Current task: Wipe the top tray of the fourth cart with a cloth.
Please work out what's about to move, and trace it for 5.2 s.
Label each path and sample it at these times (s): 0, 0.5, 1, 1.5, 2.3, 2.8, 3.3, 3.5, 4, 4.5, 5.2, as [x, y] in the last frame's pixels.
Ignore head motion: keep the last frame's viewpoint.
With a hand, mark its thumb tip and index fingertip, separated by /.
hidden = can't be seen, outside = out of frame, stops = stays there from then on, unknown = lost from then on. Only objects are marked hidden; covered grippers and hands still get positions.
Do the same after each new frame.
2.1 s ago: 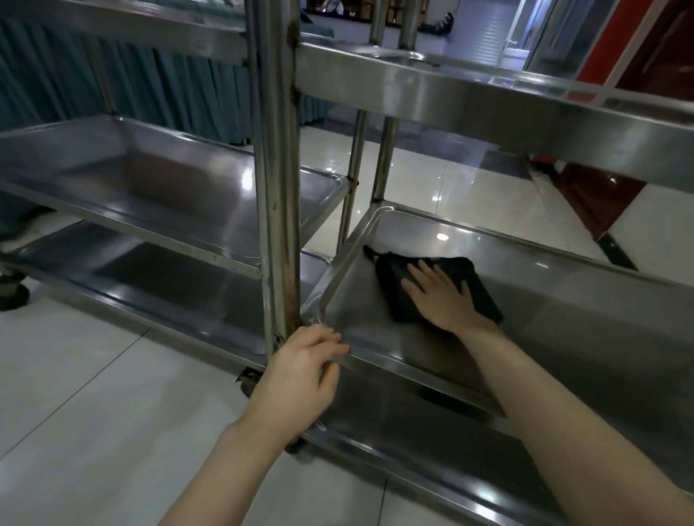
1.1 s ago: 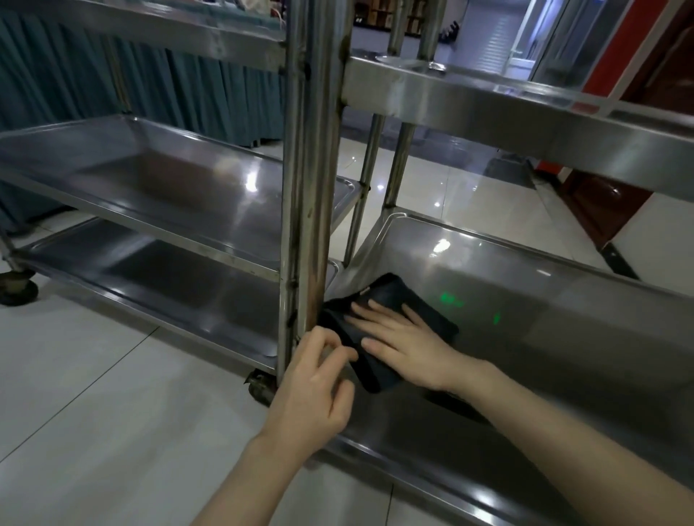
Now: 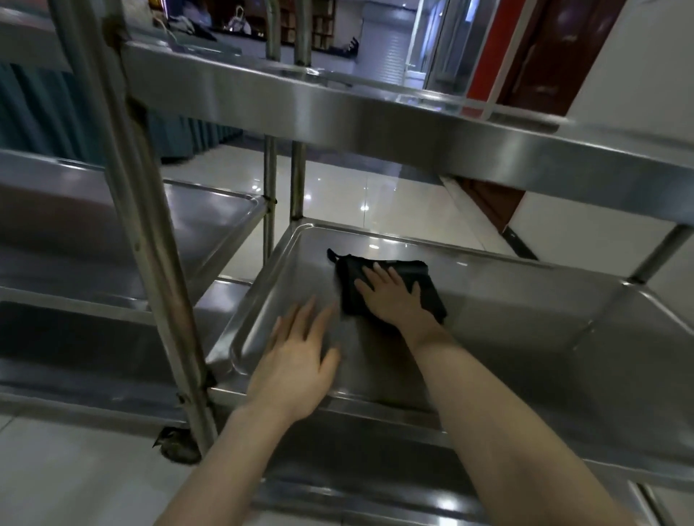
dark cleaning cloth: [388, 289] [449, 322] [533, 415] [532, 384] [596, 461] [564, 338] [657, 395] [592, 331] outside outside outside
left hand: [338, 345]/[331, 300] [354, 355]/[357, 326] [467, 369]/[459, 337] [461, 378]/[459, 344] [469, 382]/[474, 346] [513, 399]/[472, 366] [631, 412]/[592, 374] [627, 414]/[590, 374] [640, 430]/[625, 390] [650, 414]/[635, 383] [691, 432]/[632, 398]
right hand: [358, 284]/[363, 268] [421, 315]/[422, 295] [504, 413]/[485, 376] [510, 389]/[489, 359] [568, 461]/[543, 415] [543, 330]/[534, 313] [627, 396]/[606, 357] [563, 324]/[556, 305] [679, 414]/[645, 377] outside/[692, 403] outside

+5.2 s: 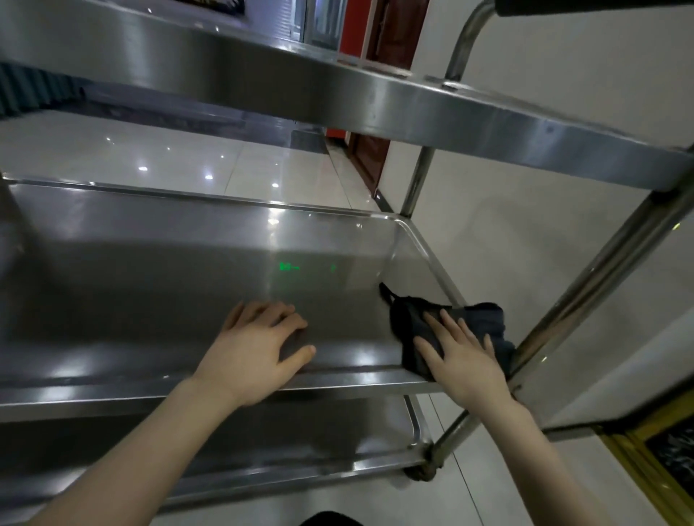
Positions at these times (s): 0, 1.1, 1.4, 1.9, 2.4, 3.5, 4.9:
dark cleaning cloth: [448, 336] [411, 316] [450, 335] [397, 385] [298, 392] [104, 388] [102, 294]
left hand: [311, 350]/[306, 326] [312, 337]/[304, 313] [313, 344]/[306, 320] [265, 358]/[268, 324] [154, 377]/[180, 338] outside outside
right hand: [420, 339]/[427, 311] [376, 313]/[384, 290] [422, 335]/[431, 309] [365, 397]/[373, 365] [249, 415]/[269, 380] [19, 426]/[56, 370] [47, 305]/[75, 272]

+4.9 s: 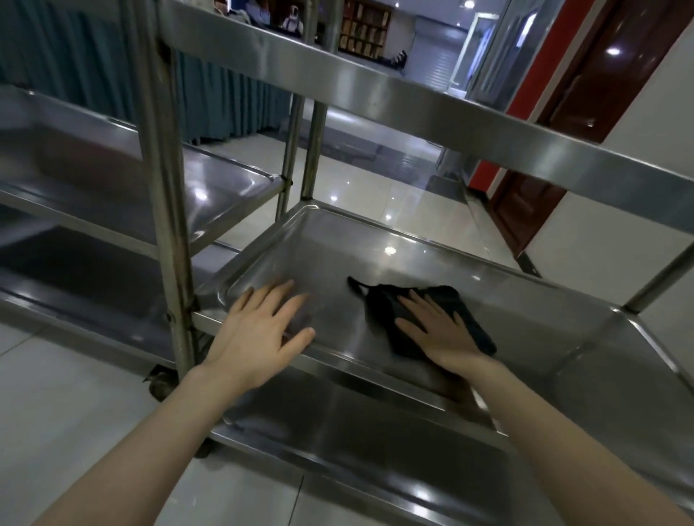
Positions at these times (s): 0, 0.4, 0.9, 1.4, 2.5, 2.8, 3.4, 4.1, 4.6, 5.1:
dark cleaning cloth: [426, 321] [359, 272] [369, 272] [270, 287] [330, 352] [448, 394] [356, 400] [353, 487] [336, 404] [325, 408]
left hand: [311, 325]/[306, 294] [275, 321]/[269, 286] [253, 324]/[254, 280] [236, 325]/[238, 278] [251, 361]/[258, 326] [271, 370]/[267, 334] [261, 456]/[253, 418] [295, 469]/[292, 445] [265, 461]/[261, 444] [243, 459]/[244, 439]
right hand: [399, 320]/[398, 296] [329, 270]/[336, 254] [342, 271]/[345, 254] [247, 306]/[230, 276] [331, 387]/[296, 350] [448, 441]/[421, 390] [352, 432]/[318, 426] [355, 515]/[344, 468] [317, 400]/[320, 375] [299, 415]/[298, 389]

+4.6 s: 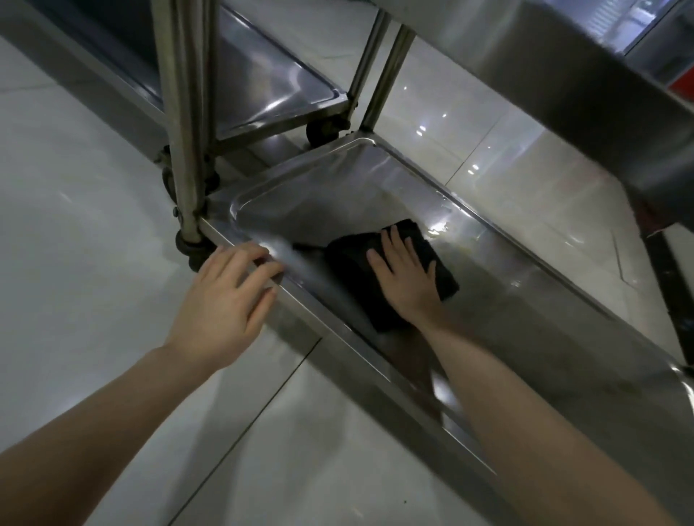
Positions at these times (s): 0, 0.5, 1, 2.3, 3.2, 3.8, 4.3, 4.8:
dark cleaning cloth: [390, 271] [375, 266] [337, 307] [310, 286] [417, 250] [460, 329] [503, 437] [489, 335]
left hand: [273, 286]/[275, 268] [244, 267]/[253, 250] [244, 262]/[247, 247] [238, 249]/[240, 221] [360, 301]/[358, 267] [411, 320]/[408, 291] [426, 354]/[414, 302] [458, 379]/[448, 325]
right hand: [367, 252]/[378, 228] [337, 259]/[344, 230] [306, 338]/[316, 263] [281, 303]/[275, 254] [391, 235]/[404, 214] [436, 316]/[452, 283] [475, 440]/[480, 385] [467, 325]/[481, 294]

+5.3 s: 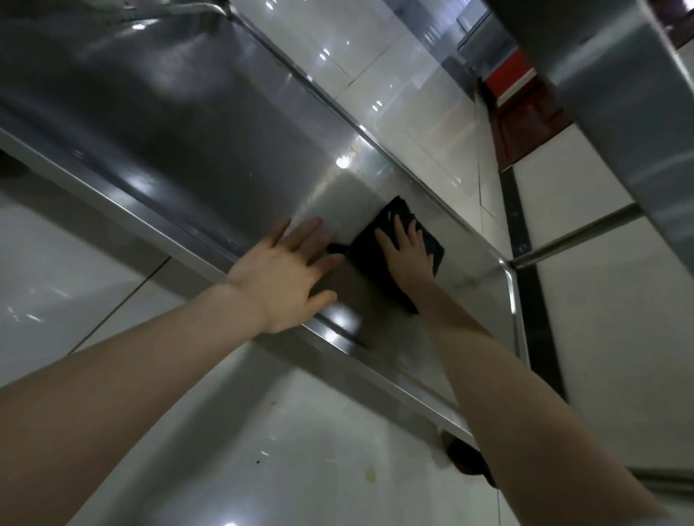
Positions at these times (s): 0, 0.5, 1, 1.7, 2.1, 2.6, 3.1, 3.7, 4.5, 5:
dark cleaning cloth: [397, 252] [407, 351] [425, 366] [468, 405] [480, 320] [507, 367] [508, 406] [457, 317] [479, 343] [399, 315]
left hand: [336, 290]/[344, 246] [331, 299]/[335, 253] [333, 303]/[328, 258] [411, 363]/[387, 323] [403, 364]/[387, 330] [407, 364]/[391, 330] [409, 368]/[394, 332] [364, 315]/[348, 295] [374, 311]/[352, 287] [350, 301]/[356, 269]
right hand: [379, 237]/[391, 218] [383, 345]/[395, 302] [403, 365]/[412, 319] [455, 405]/[450, 359] [468, 298]/[479, 287] [495, 342]/[512, 327] [494, 378]/[516, 361] [447, 301]/[462, 284] [468, 330]/[476, 308] [380, 296]/[391, 263]

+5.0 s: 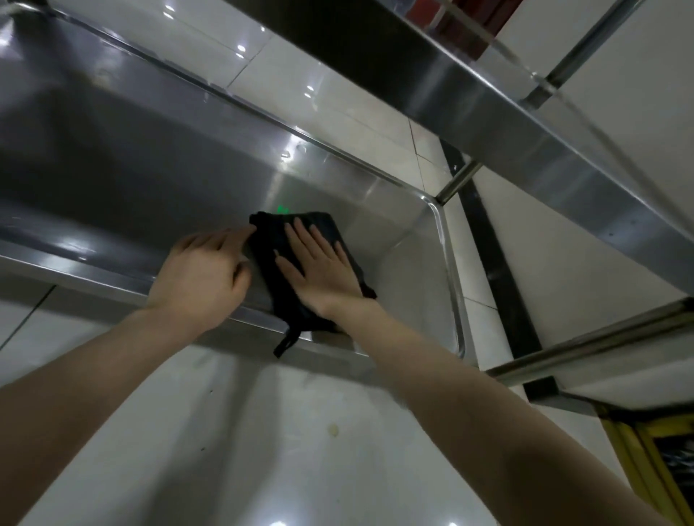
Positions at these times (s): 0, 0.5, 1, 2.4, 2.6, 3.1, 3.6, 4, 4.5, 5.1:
dark cleaning cloth: [308, 271] [383, 363] [427, 368] [243, 298] [331, 289] [131, 187] [204, 180] [98, 159] outside outside
left hand: [238, 267]/[242, 236] [236, 260]/[240, 238] [225, 293]/[227, 277] outside outside outside outside outside outside outside
right hand: [279, 257]/[288, 223] [362, 346]/[378, 310] [411, 382]/[417, 345] [209, 288]/[216, 246] [310, 275]/[321, 241] [82, 172]/[96, 137] [171, 163]/[182, 139] [45, 142]/[51, 112] outside outside

